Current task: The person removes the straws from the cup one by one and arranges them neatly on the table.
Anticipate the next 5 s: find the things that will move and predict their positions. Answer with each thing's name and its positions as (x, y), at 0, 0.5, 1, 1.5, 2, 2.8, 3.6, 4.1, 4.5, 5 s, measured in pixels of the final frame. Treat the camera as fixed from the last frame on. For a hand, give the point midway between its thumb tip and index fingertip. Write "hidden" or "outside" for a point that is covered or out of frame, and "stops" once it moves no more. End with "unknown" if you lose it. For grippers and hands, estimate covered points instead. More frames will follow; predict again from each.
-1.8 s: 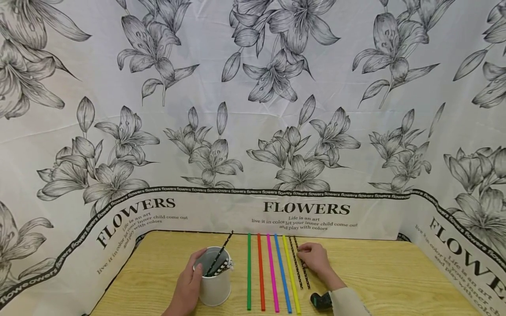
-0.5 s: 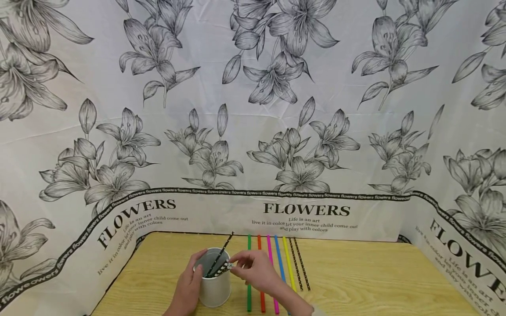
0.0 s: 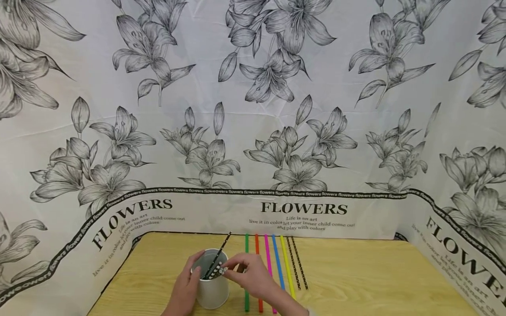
black straw with bold white pattern: (217, 271) (212, 271) (224, 265) (289, 242) (319, 243) (316, 255) (310, 263) (304, 262) stops
right hand: (230, 268) (223, 274) (236, 258) (292, 212) (316, 215) (314, 233) (310, 243) stops

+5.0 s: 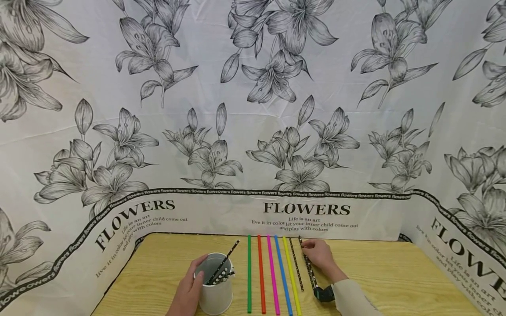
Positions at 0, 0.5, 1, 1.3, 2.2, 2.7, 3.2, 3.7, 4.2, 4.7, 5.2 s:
black straw with white specks: hidden hidden hidden hidden hidden hidden hidden (224, 275) (220, 280) (240, 272) (311, 272)
right hand: (310, 247) (310, 246) (311, 248) (311, 247) (312, 247) (301, 241) (255, 263) (237, 274) (232, 276) (256, 267) (318, 250)

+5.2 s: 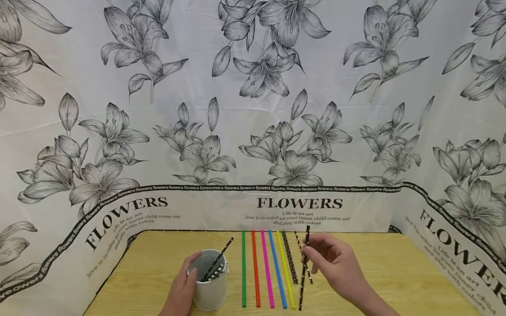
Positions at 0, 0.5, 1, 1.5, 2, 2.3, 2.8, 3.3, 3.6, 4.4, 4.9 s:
black straw with white specks: (304, 267) (329, 259) (330, 256) (323, 256) (320, 257) (318, 258) (315, 258) stops
right hand: (311, 244) (330, 231) (331, 232) (324, 235) (320, 239) (319, 241) (314, 242) stops

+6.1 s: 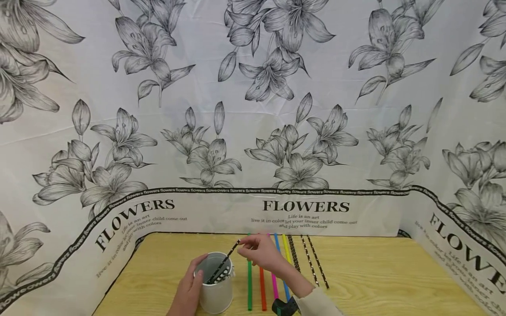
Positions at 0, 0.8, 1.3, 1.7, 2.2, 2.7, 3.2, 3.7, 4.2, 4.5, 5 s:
black straw with white specks: (224, 261) (225, 263) (256, 231) (301, 226) (325, 238) (333, 248) (331, 251) (330, 256) (328, 260) stops
right hand: (246, 246) (236, 253) (267, 214) (303, 201) (324, 218) (330, 232) (331, 235) (331, 241) (328, 244) stops

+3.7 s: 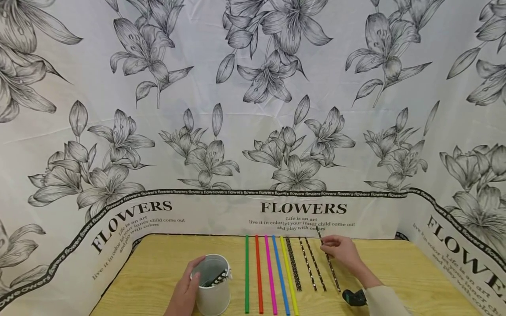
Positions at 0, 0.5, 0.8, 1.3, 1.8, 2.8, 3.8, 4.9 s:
right hand: (329, 243) (326, 246) (325, 245) (324, 249) (323, 248) (324, 249) (324, 245) (241, 270)

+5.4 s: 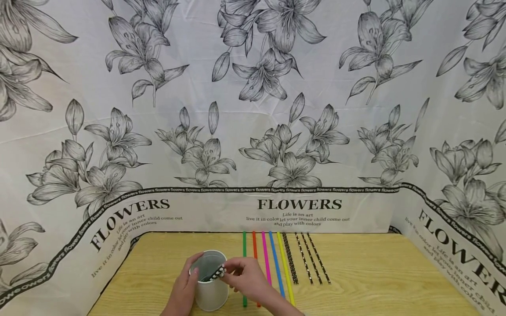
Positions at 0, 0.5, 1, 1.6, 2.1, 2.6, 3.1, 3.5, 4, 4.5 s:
black straw with tiny white dots: (215, 275) (211, 276) (230, 271) (316, 264) (338, 250) (337, 252) (332, 255) (330, 256) stops
right hand: (227, 272) (223, 274) (243, 269) (317, 231) (338, 226) (335, 232) (331, 235) (330, 238) (328, 241) (328, 242)

